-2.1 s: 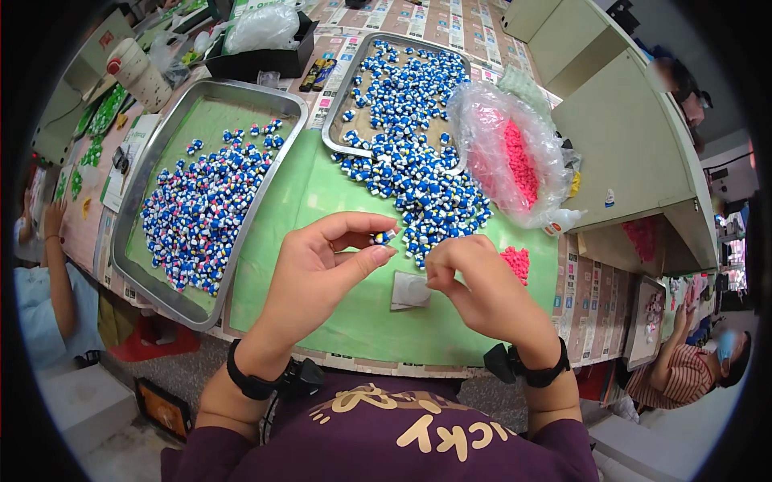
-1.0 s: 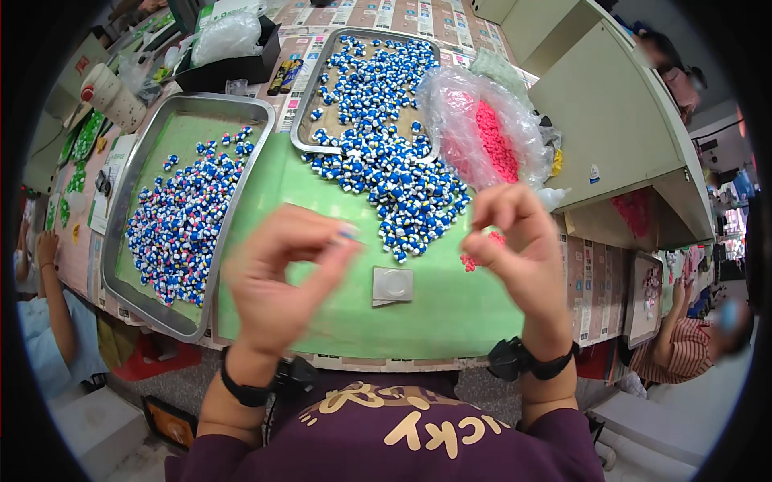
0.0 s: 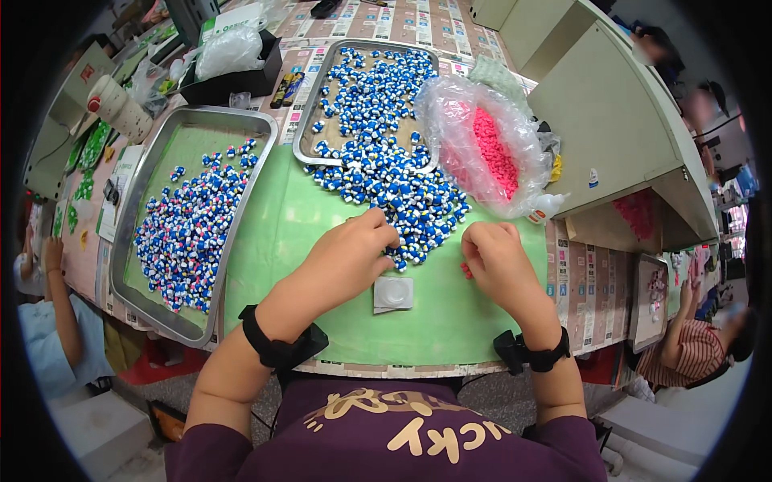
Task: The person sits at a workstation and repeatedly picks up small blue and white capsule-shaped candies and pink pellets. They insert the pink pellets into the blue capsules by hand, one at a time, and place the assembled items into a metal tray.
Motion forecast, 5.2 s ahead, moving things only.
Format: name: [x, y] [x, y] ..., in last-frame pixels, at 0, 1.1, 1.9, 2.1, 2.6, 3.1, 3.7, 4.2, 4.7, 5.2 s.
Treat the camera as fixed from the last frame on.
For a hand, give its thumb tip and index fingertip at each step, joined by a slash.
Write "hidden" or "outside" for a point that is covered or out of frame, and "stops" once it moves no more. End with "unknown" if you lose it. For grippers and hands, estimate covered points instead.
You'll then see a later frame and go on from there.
blue and white capsule: hidden hidden [354, 242] [373, 244] [406, 246] [319, 239] hidden hidden hidden hidden
small pink pellet: hidden [420, 267] [413, 276] [411, 278] [411, 253] hidden hidden hidden hidden hidden
left hand: [390, 263]/[391, 248] [409, 265]/[415, 266] [353, 258]/[361, 229] [368, 256]/[375, 229] [399, 267]/[395, 233] [313, 251]/[308, 241] [306, 231]/[305, 215] [377, 248]/[387, 233] [387, 260]/[399, 257] [411, 266]/[415, 272]
right hand: [474, 253]/[475, 250] [429, 269]/[455, 279] [428, 284]/[422, 284] [427, 277]/[442, 276] [420, 252]/[452, 260] [460, 241]/[489, 238] [470, 263]/[471, 265] [466, 263]/[461, 261] [415, 278]/[425, 274] [422, 280]/[441, 284]

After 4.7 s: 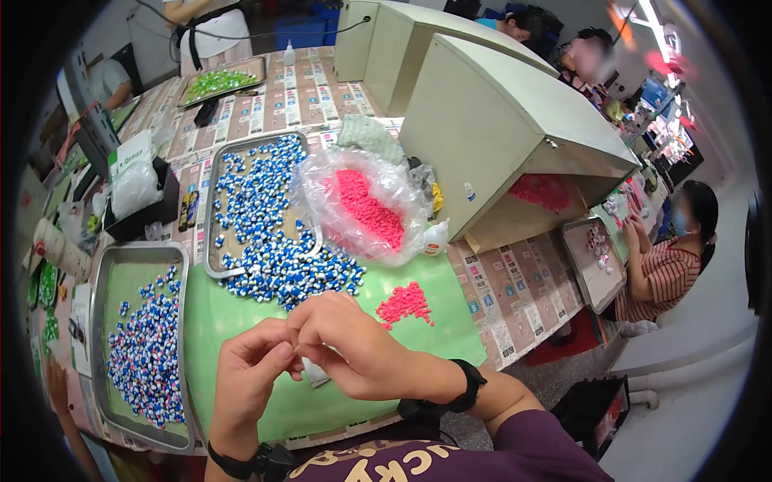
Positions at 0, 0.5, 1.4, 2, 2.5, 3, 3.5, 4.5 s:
blue and white capsule: hidden hidden [255, 336] [287, 333] [297, 348] hidden hidden hidden
small pink pellet: hidden [313, 353] [299, 344] [290, 337] [301, 353] hidden hidden hidden
left hand: [290, 346]/[298, 340] [307, 346]/[315, 348] [261, 346]/[257, 321] [292, 350]/[275, 327] [298, 363]/[285, 351] [147, 368]/[136, 356] [303, 347]/[304, 334] [287, 341]/[297, 338]
right hand: [314, 354]/[311, 352] [321, 354]/[329, 354] [338, 353]/[329, 354] [300, 334]/[323, 332] [306, 349]/[326, 326] [390, 314]/[390, 312] [381, 321]/[380, 321] [301, 356]/[304, 347]

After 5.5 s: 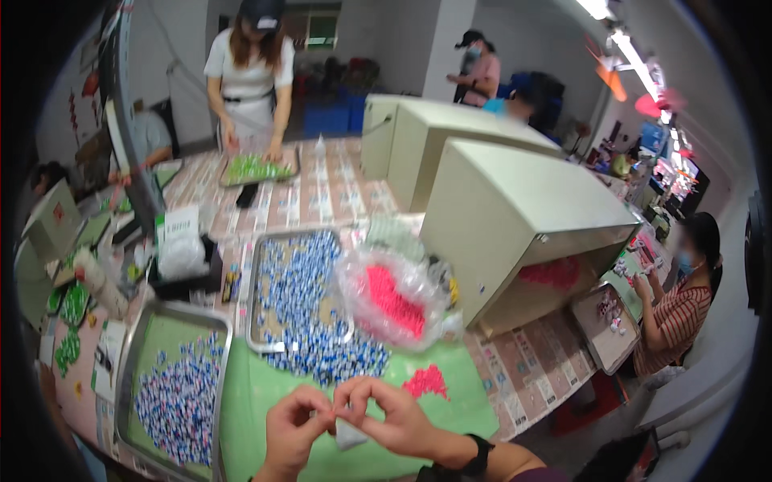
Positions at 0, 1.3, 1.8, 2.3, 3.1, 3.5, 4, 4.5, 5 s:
blue and white capsule: hidden [324, 400] [329, 402] [197, 413] hidden hidden hidden hidden hidden
blue and white capsule: hidden hidden hidden hidden hidden hidden [343, 431] [340, 430] [288, 404]
left hand: [333, 417]/[327, 414] [325, 413]/[315, 394] [335, 418]/[324, 401] [199, 413]/[193, 408] [329, 389]/[327, 379] [318, 393]/[315, 388] [340, 411]/[349, 410] [334, 409]/[341, 412] [280, 405]/[286, 398]
right hand: [344, 416]/[357, 415] [333, 402]/[353, 402] [336, 407]/[355, 401] [415, 396]/[418, 391] [414, 402]/[410, 404] [374, 400]/[379, 397] [352, 414]/[362, 412] [363, 414]/[365, 413] [370, 420]/[366, 420]

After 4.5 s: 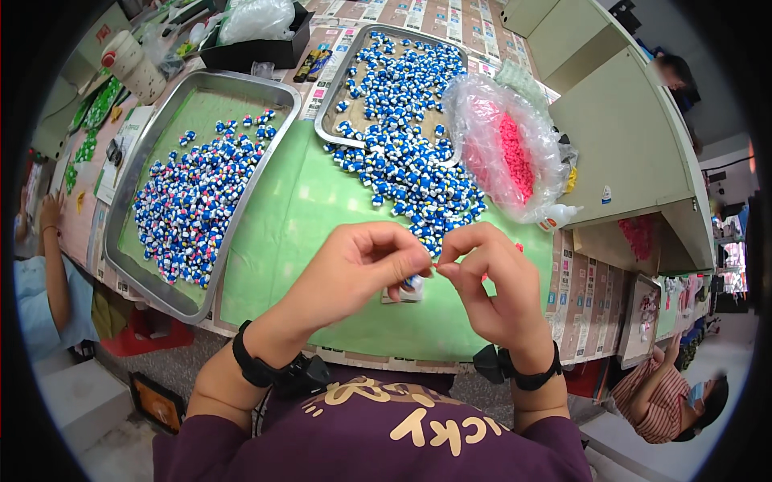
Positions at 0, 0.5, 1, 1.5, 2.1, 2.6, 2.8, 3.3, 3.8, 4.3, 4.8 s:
blue and white capsule: [411, 284] [347, 222] [432, 236] [429, 261] hidden hidden hidden hidden hidden hidden hidden
small pink pellet: [434, 266] [438, 258] [442, 247] [430, 268] hidden hidden hidden hidden hidden hidden hidden
small pink pellet: hidden hidden hidden hidden hidden hidden hidden [428, 257] [440, 268] [431, 273] [423, 277]
left hand: [419, 251]/[421, 259] [337, 221]/[347, 213] [424, 256]/[419, 222] [412, 273]/[416, 261] [189, 195]/[183, 182] [379, 212]/[382, 200] [375, 210]/[376, 199] [413, 252]/[427, 248] [429, 263]/[434, 263] [368, 238]/[384, 218] [365, 230]/[374, 202]
right hand: [449, 273]/[461, 275] [440, 280]/[440, 279] [449, 249]/[482, 264] [434, 267]/[480, 249] [492, 273]/[494, 271] [480, 272]/[474, 269] [469, 272]/[463, 271] [438, 267]/[454, 271] [443, 277]/[459, 280] [452, 280]/[458, 277] [439, 279]/[455, 280]

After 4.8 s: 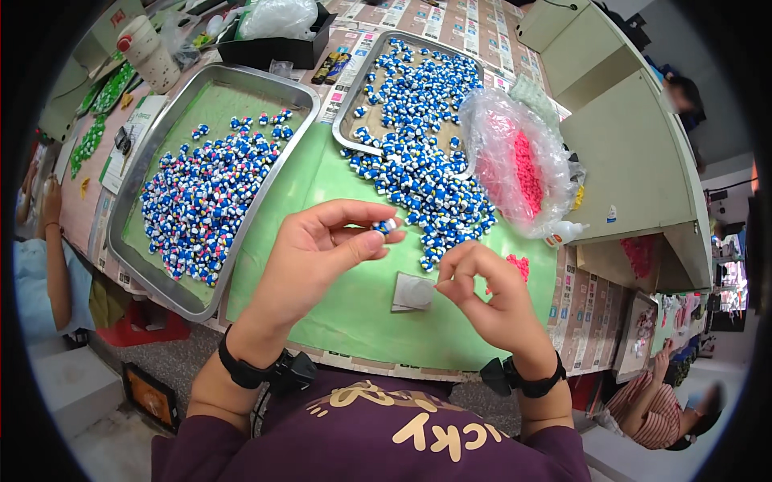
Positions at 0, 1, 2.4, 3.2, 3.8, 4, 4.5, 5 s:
blue and white capsule: [386, 227] [442, 277] hidden hidden hidden hidden hidden hidden
blue and white capsule: hidden hidden hidden [414, 279] [391, 243] [383, 231] [392, 246] [437, 251]
left hand: [382, 238]/[390, 211] [428, 284]/[423, 272] [410, 265]/[420, 253] [431, 284]/[438, 282] [429, 276]/[436, 268] [390, 244]/[403, 230] [386, 255]/[393, 238] [428, 272]/[427, 236]
right hand: [449, 289]/[466, 290] [459, 283]/[499, 268] [488, 297]/[489, 296] [455, 288]/[476, 288] [456, 282]/[480, 285] [458, 288]/[469, 286] [446, 288]/[452, 287] [457, 267]/[492, 280]

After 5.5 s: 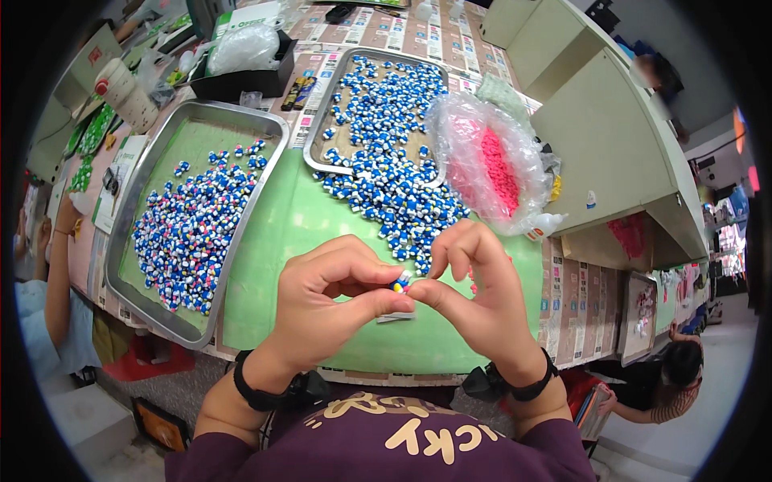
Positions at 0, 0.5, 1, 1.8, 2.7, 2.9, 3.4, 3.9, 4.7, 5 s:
blue and white capsule: [402, 282] [196, 243] hidden hidden hidden hidden hidden hidden hidden hidden
blue and white capsule: hidden hidden hidden [427, 284] [430, 289] [408, 271] [364, 256] [390, 250] [405, 258] [410, 257]
small pink pellet: hidden hidden hidden [450, 274] [434, 279] [430, 276] [425, 276] [420, 276] [417, 272] [415, 264]
left hand: [400, 301]/[395, 278] [202, 249]/[194, 233] [383, 249]/[390, 236] [420, 273]/[435, 265] [424, 282]/[432, 275] [407, 279]/[415, 260] [354, 255]/[365, 236] [379, 260]/[392, 237] [392, 271]/[395, 242] [401, 277]/[399, 247]
right hand: [413, 288]/[458, 277] [487, 273]/[489, 270] [474, 265]/[474, 268] [460, 272]/[483, 284] [438, 282]/[462, 292] [444, 282]/[454, 288] [428, 298]/[421, 301] [433, 275]/[461, 279] [424, 272]/[454, 285] [422, 268]/[449, 280]

